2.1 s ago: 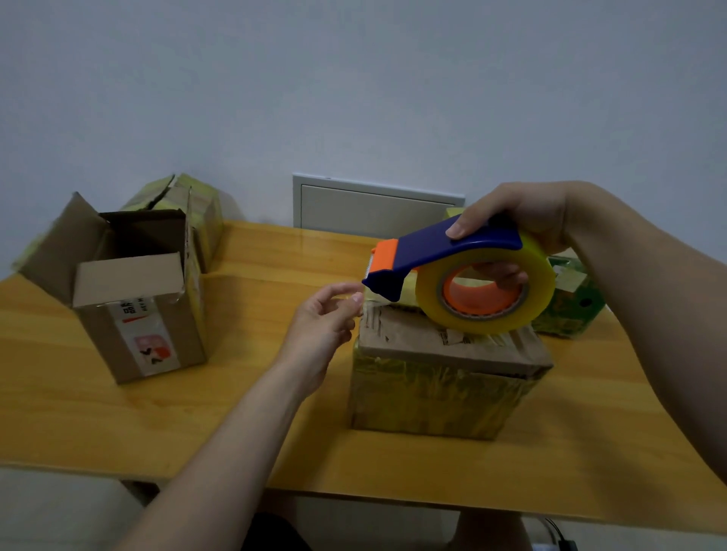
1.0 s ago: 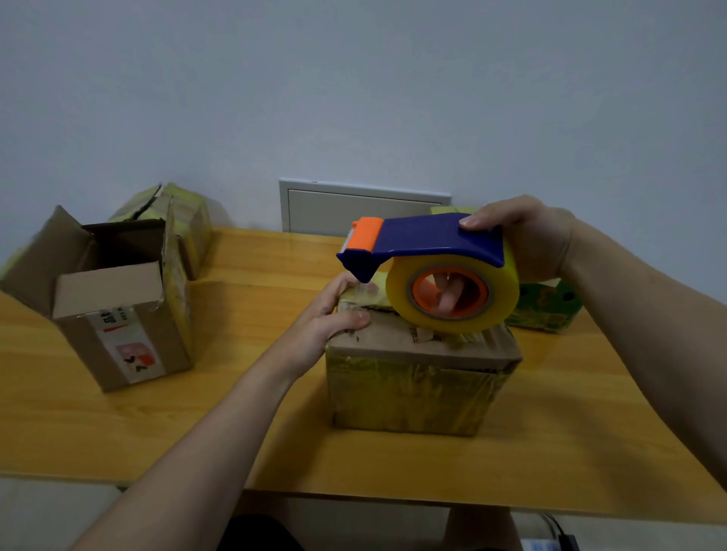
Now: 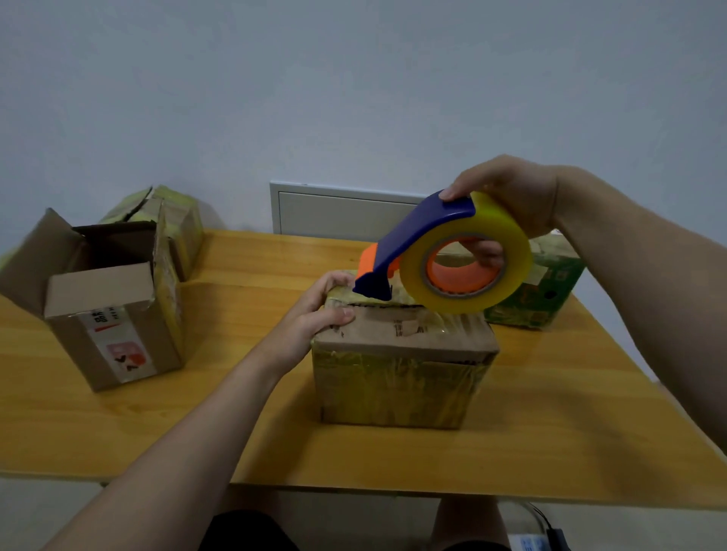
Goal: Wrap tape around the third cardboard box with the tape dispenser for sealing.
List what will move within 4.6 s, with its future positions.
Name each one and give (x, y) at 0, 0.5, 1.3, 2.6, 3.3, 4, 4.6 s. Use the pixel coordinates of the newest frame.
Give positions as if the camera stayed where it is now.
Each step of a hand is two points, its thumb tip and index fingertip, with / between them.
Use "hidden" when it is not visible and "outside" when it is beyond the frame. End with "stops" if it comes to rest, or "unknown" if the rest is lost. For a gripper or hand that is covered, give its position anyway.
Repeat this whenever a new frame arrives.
blue and orange tape dispenser with yellow tape roll: (451, 250) (466, 244) (545, 286) (537, 311) (508, 343) (516, 361) (525, 327)
brown cardboard box covered in yellowish tape: (400, 358) (400, 357) (400, 351) (358, 358) (356, 357) (358, 357) (348, 355)
left hand: (351, 313)/(357, 289) (350, 315)/(359, 291) (346, 310)/(363, 284) (381, 364)/(396, 273) (465, 355)/(441, 283) (431, 349)/(455, 294) (439, 314)/(450, 290)
right hand: (441, 206)/(439, 245) (437, 192)/(451, 245) (538, 242)/(519, 279) (549, 276)/(509, 300) (528, 321)/(489, 341) (559, 345)/(500, 350) (492, 289)/(500, 321)

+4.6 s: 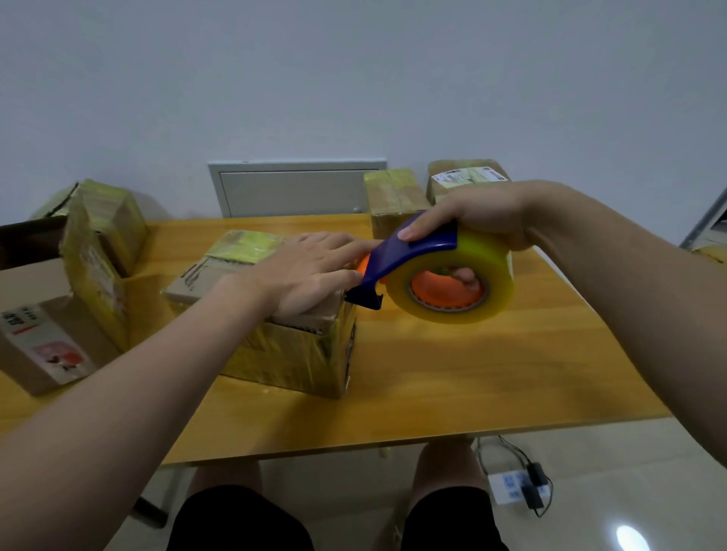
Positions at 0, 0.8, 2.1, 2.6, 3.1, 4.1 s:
blue and orange tape dispenser with yellow tape roll: (437, 268) (453, 275) (294, 188) (303, 192) (405, 238) (390, 291)
brown cardboard box covered in yellowish tape: (270, 320) (264, 321) (280, 328) (282, 331) (287, 336) (290, 331)
left hand: (363, 269)/(381, 246) (367, 270)/(356, 270) (229, 246)/(245, 235) (308, 262)/(297, 239) (381, 269)/(358, 238) (331, 238)/(313, 207)
right hand: (401, 235)/(414, 266) (415, 244)/(436, 270) (298, 185)/(288, 210) (310, 204)/(294, 205) (404, 246)/(391, 248) (386, 307)/(379, 303)

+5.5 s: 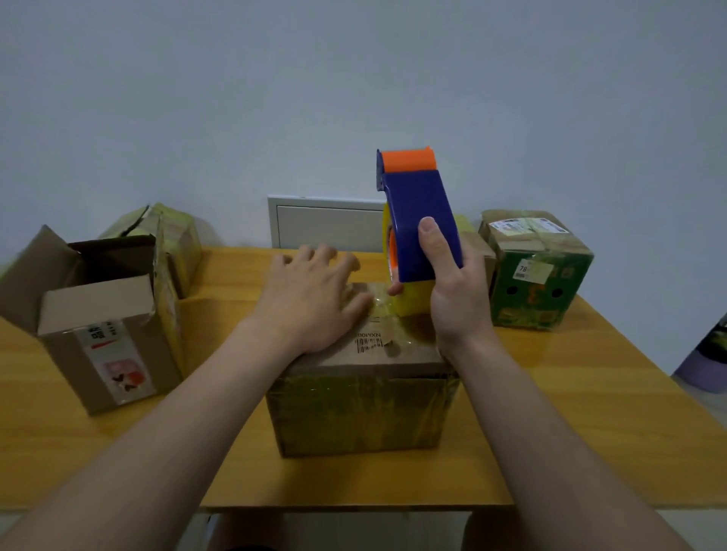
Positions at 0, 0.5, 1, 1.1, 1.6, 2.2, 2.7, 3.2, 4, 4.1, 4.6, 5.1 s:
blue and orange tape dispenser with yellow tape roll: (418, 227) (508, 232) (495, 267) (496, 279) (490, 294) (485, 298) (576, 315) (543, 326) (542, 339) (544, 336) (549, 337) (583, 343)
brown cardboard box covered in yellowish tape: (363, 373) (363, 366) (382, 358) (382, 363) (379, 369) (379, 369) (379, 369) (379, 369) (379, 369) (379, 369) (381, 362) (388, 359)
left hand: (380, 291)/(358, 267) (491, 355)/(439, 307) (360, 362)/(414, 342) (355, 356)/(407, 346) (382, 237)/(386, 258) (367, 286)/(374, 290) (329, 298)/(327, 304) (322, 328)/(316, 335) (329, 331)/(299, 334) (326, 335)/(304, 309) (398, 276)/(399, 277) (433, 302)/(410, 295)
right hand: (427, 215)/(406, 224) (523, 216)/(491, 231) (534, 224)/(483, 241) (536, 229)/(474, 245) (528, 242)/(457, 270) (496, 248)/(456, 289) (585, 271)/(543, 310) (533, 291)/(512, 313) (530, 302)/(501, 323) (534, 299)/(504, 324) (545, 291)/(511, 325) (579, 297)/(532, 328)

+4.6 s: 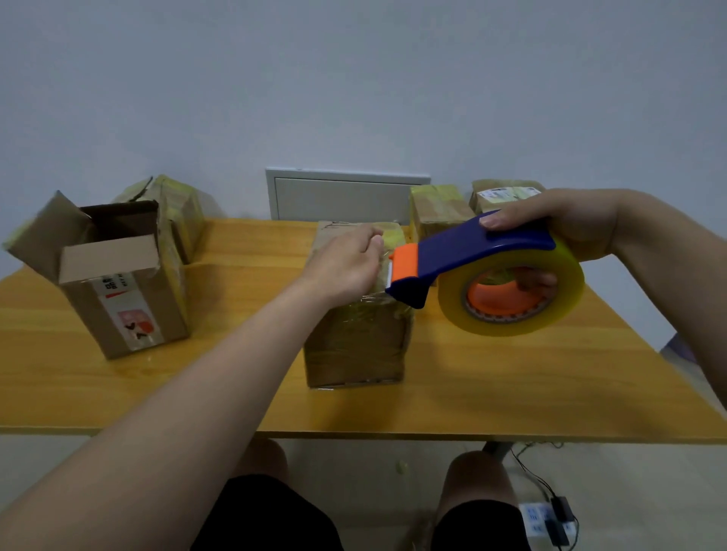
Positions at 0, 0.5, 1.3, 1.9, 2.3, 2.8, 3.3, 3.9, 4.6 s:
blue and orange tape dispenser with yellow tape roll: (495, 275) (532, 285) (525, 300) (549, 294) (528, 272) (516, 266) (486, 321) (471, 206) (392, 190)
brown cardboard box covered in yellowish tape: (358, 307) (364, 304) (370, 308) (374, 308) (371, 308) (365, 312) (362, 314) (362, 310) (351, 304)
left hand: (377, 233)/(381, 236) (409, 256)/(391, 253) (423, 259)/(389, 256) (415, 263)/(387, 257) (416, 266)/(390, 254) (417, 266)/(390, 255) (413, 265)/(386, 252) (446, 284)/(392, 250) (331, 240)/(345, 260)
right hand: (487, 231)/(468, 269) (527, 242)/(493, 276) (533, 269)/(500, 298) (550, 268)/(521, 289) (475, 253)/(504, 275) (451, 250)/(488, 270) (425, 318)/(454, 312) (450, 177)/(484, 216) (407, 183)/(385, 201)

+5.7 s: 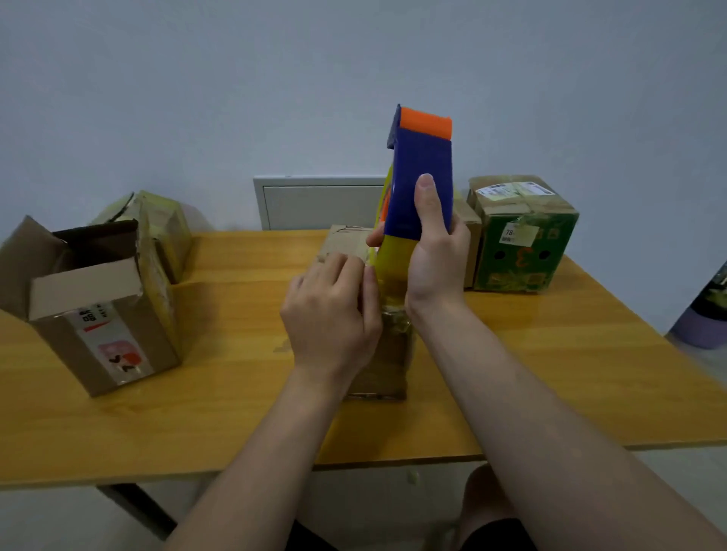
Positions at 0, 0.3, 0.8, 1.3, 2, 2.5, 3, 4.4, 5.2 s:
blue and orange tape dispenser with yellow tape roll: (413, 195) (419, 194) (437, 193) (455, 193) (439, 185) (378, 176) (371, 184) (373, 183) (407, 177)
brown cardboard box covered in yellowish tape: (363, 316) (358, 310) (355, 302) (355, 303) (359, 302) (351, 307) (352, 303) (344, 308) (350, 304)
left hand: (362, 262)/(355, 283) (354, 254)/(351, 282) (369, 262)/(360, 272) (388, 289)/(376, 271) (390, 286)/(370, 283) (309, 266)/(338, 281) (313, 259)/(341, 252) (277, 252)/(272, 250) (376, 252)/(353, 235)
right hand: (423, 183)/(399, 199) (430, 184)/(400, 200) (446, 190)/(414, 204) (463, 188)/(429, 200) (437, 184)/(421, 195) (388, 158)/(371, 180) (378, 175)/(362, 191) (374, 176)/(363, 189) (423, 158)/(403, 171)

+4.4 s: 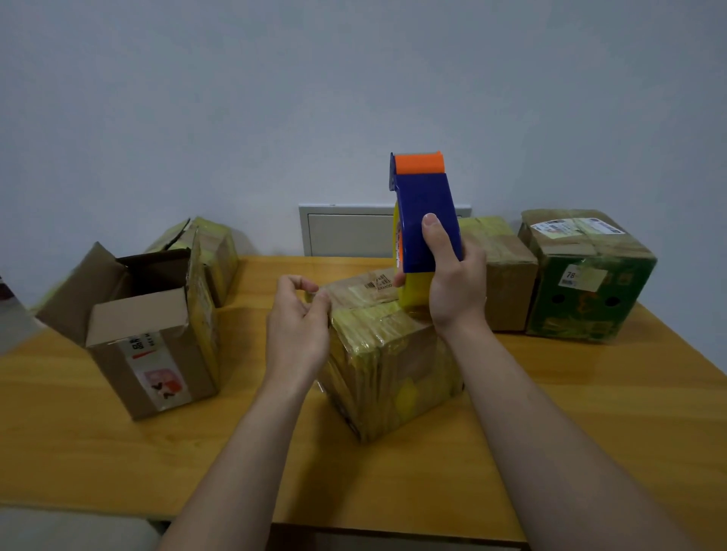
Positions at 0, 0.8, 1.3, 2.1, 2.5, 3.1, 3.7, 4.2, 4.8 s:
blue and orange tape dispenser with yellow tape roll: (425, 225) (463, 221) (504, 235) (529, 305) (528, 302) (532, 322) (548, 322) (545, 344) (514, 348)
brown cardboard box covered in yellowish tape: (386, 352) (393, 350) (376, 359) (400, 384) stops
left hand: (320, 289)/(315, 287) (425, 299)/(398, 274) (496, 372)/(436, 325) (363, 345)/(395, 320) (403, 251)/(410, 281) (395, 299)/(405, 298) (348, 274)/(344, 276) (350, 292)/(333, 299) (337, 330)/(332, 334)
right hand: (426, 219)/(413, 230) (483, 202)/(459, 215) (527, 198)/(498, 217) (557, 246)/(490, 284) (559, 251)/(492, 296) (563, 274)/(505, 316) (566, 270)/(513, 298) (562, 300)/(502, 325) (488, 280)/(482, 333)

